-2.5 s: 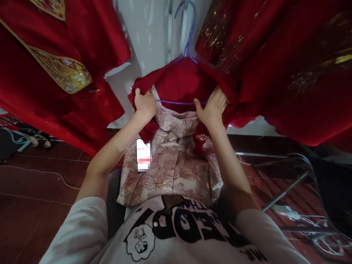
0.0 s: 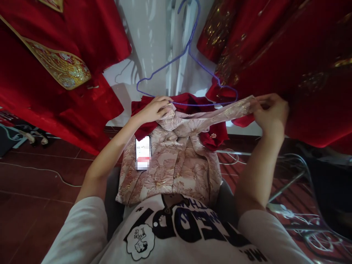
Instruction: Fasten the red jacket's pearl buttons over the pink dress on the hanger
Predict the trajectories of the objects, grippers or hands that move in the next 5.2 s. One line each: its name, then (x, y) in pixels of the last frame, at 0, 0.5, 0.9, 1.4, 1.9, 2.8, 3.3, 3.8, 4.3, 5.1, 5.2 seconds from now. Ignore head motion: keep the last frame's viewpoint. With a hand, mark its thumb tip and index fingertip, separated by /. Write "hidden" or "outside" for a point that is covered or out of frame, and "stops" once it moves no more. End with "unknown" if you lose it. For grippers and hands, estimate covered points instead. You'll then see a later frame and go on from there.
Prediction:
red jacket with pearl buttons: (184, 104) (184, 104) (184, 104) (184, 104) (184, 104) (184, 104) (178, 109) (172, 108) (180, 96) (181, 93) (184, 90)
left hand: (168, 110)/(172, 109) (169, 111)/(173, 111) (170, 111)/(174, 110) (131, 91)/(132, 97) (136, 80)/(134, 86) (151, 73)/(149, 80) (147, 101)/(145, 98) (130, 65)/(119, 71) (167, 78)/(158, 76) unknown
right hand: (251, 105)/(253, 103) (250, 97)/(250, 94) (228, 80)/(224, 79) (223, 80)/(223, 80) (223, 80)/(225, 80) (223, 81)/(224, 81) (223, 81)/(224, 82) (222, 81)/(222, 83) (224, 71)/(223, 88) (205, 82)/(202, 87) (213, 90)/(208, 77)

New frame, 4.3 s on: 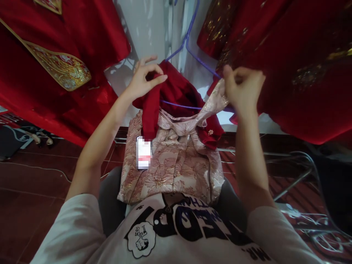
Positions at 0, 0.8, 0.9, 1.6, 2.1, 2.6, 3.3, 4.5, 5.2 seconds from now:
red jacket with pearl buttons: (177, 94) (180, 91) (182, 88) (186, 88) (184, 89) (182, 94) stops
pink brocade dress: (173, 158) (171, 168) stops
right hand: (225, 67)/(224, 85) (206, 79)/(202, 84) (213, 87)/(209, 73) (240, 89)/(231, 88) (186, 95)/(190, 93) (174, 99)/(184, 98) (176, 107)/(177, 100) (176, 107)/(176, 99) (182, 123)/(187, 104)

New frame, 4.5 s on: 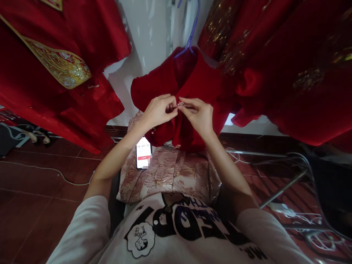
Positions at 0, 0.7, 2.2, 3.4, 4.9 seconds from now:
left hand: (174, 111)/(174, 111) (174, 113)/(181, 116) (159, 122)/(159, 116) (159, 118)/(157, 112) unknown
right hand: (177, 107)/(176, 99) (182, 124)/(187, 105) (184, 112)/(190, 112) (162, 118)/(166, 118) (169, 130)/(172, 127)

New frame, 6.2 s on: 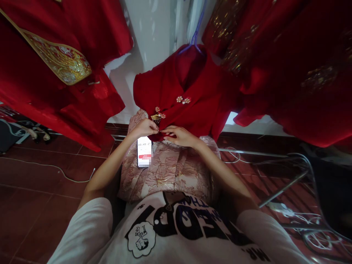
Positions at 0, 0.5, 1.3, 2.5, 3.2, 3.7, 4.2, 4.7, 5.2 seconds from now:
red jacket with pearl buttons: (184, 99) (185, 99) (184, 99) (185, 99) (186, 99) (189, 99) (190, 97) (190, 89) (190, 79)
pink brocade dress: (172, 167) (172, 167) (172, 167) (172, 167) (172, 167) (172, 167) (172, 167) (172, 167) (174, 156)
left hand: (156, 133)/(157, 133) (157, 133)/(157, 133) (160, 133)/(160, 131) (160, 112)/(159, 114) (170, 108)/(173, 109) (184, 103)/(186, 101) (180, 87)/(179, 83) (176, 102)/(169, 103) (160, 82)/(154, 84)
right hand: (164, 138)/(159, 134) (163, 138)/(158, 134) (178, 131)/(172, 127) (179, 130)/(173, 127) (182, 128)/(176, 126) (183, 128)/(178, 126) (186, 113)/(182, 114) (175, 86)/(187, 78) (211, 90)/(229, 73)

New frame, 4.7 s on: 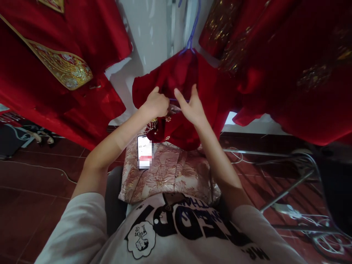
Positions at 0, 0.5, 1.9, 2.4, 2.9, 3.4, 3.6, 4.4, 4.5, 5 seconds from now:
red jacket with pearl buttons: (184, 92) (185, 81) (187, 102) stops
pink brocade dress: (172, 167) (174, 156) stops
purple wire hanger: (189, 48) (189, 48) (189, 48) (189, 48) (189, 48) (189, 48) (189, 54) stops
left hand: (174, 103)/(167, 105) (158, 84)/(152, 86) unknown
right hand: (172, 88)/(184, 80) (208, 91)/(226, 74) (230, 108)/(230, 113) (246, 106)/(242, 103) (254, 100)/(254, 95) (248, 88)/(247, 84) (232, 76)/(229, 76) (225, 74)/(226, 76) stops

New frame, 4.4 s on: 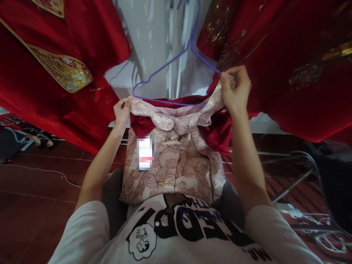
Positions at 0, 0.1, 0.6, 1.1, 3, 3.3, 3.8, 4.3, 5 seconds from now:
red jacket with pearl buttons: (184, 101) (184, 101) (184, 101) (180, 108) (183, 87) (185, 88) (186, 89) (184, 87) (181, 97)
left hand: (131, 96)/(132, 101) (130, 92)/(132, 96) (141, 70)/(145, 82) (149, 106)/(146, 99) (155, 83)/(147, 85) (156, 87)/(149, 89) (157, 87)/(153, 91) (148, 84)/(147, 85) (178, 101)/(179, 90)
right hand: (223, 75)/(224, 77) (223, 76)/(224, 77) (222, 77)/(224, 78) (221, 76)/(224, 78) (213, 66)/(221, 54) (246, 74)/(242, 63) (222, 94)/(227, 88) (189, 94)/(200, 91) (178, 89)/(181, 91)

